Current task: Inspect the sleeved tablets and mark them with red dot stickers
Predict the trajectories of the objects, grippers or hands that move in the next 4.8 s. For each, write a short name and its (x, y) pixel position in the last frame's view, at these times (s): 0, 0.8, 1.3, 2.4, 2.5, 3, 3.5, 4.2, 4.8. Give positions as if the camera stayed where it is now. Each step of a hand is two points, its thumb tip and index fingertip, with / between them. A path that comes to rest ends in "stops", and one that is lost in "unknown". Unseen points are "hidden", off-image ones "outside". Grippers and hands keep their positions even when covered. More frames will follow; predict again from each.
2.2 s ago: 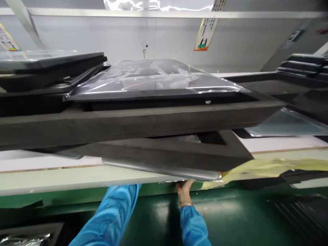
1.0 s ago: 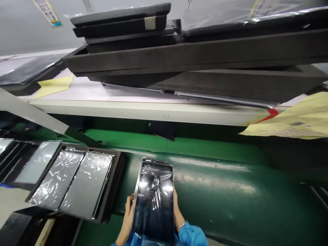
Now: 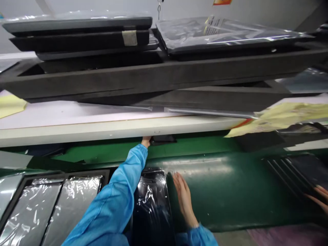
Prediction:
tablet in clear plastic sleeve: (152, 205) (150, 204) (149, 204) (181, 194) (184, 194) (195, 197) (196, 193) (216, 221) (203, 217)
tablet in clear plastic sleeve: hidden hidden hidden (150, 198) (150, 199) (142, 201) (151, 219) (145, 214) (128, 223)
black sleeved tablet with white label: (163, 139) (186, 206) (208, 239) stops
left hand: (156, 130)/(155, 129) (144, 206)/(135, 194) unknown
right hand: (179, 176)/(175, 173) (187, 184)/(186, 180) (160, 210)/(162, 188) (196, 190)/(196, 189) (198, 190)/(198, 188) (207, 200)/(210, 192) (222, 228)/(215, 216) outside (215, 242)/(202, 243)

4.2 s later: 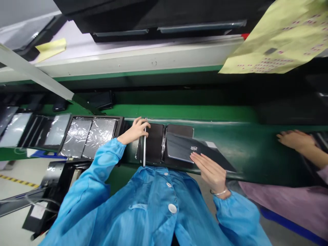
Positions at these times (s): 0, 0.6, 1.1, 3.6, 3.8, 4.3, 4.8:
tablet in clear plastic sleeve: (197, 151) (189, 151) (189, 152) (206, 163) (209, 164) (195, 170) (195, 170)
tablet in clear plastic sleeve: (145, 142) (132, 143) (134, 136) (171, 145) (172, 146) (179, 154) (185, 159)
left hand: (142, 134)/(147, 138) (123, 134)/(130, 138) (125, 130)/(130, 135) (157, 157)/(159, 144) (159, 158)/(161, 145) (176, 178)/(159, 142) (169, 171)/(149, 136)
right hand: (203, 164)/(191, 157) (191, 161)/(180, 160) (196, 157)/(197, 153) (223, 163)/(222, 161) (230, 163)/(228, 163) unknown

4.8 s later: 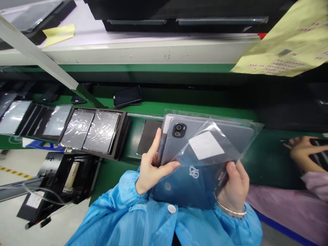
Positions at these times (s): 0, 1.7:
tablet in clear plastic sleeve: (202, 164) (196, 194)
tablet in clear plastic sleeve: (192, 154) (195, 173)
left hand: (178, 163)/(158, 129) (158, 159)/(162, 155)
right hand: (224, 160)/(224, 157) (236, 190)/(229, 177)

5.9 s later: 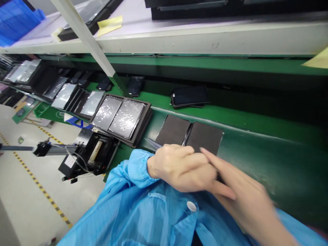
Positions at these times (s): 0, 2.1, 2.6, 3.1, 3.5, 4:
tablet in clear plastic sleeve: hidden hidden (302, 230) (251, 147) (250, 148) (261, 148)
tablet in clear plastic sleeve: (161, 148) hidden (297, 199) (223, 147) (205, 139) (200, 134)

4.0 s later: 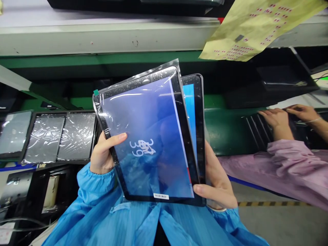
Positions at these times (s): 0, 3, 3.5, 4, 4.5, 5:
tablet in clear plastic sleeve: (190, 133) (210, 112) (215, 93) (215, 93) (215, 93) hidden
tablet in clear plastic sleeve: (146, 139) (211, 113) (215, 95) (215, 95) (215, 95) hidden
small stack of black sleeved tablets: (155, 94) (155, 94) (168, 85) (182, 75) (140, 130) (139, 135)
left hand: (127, 133)/(125, 117) (191, 117)/(188, 116) unknown
right hand: (195, 181)/(200, 137) (216, 111)/(219, 111) unknown

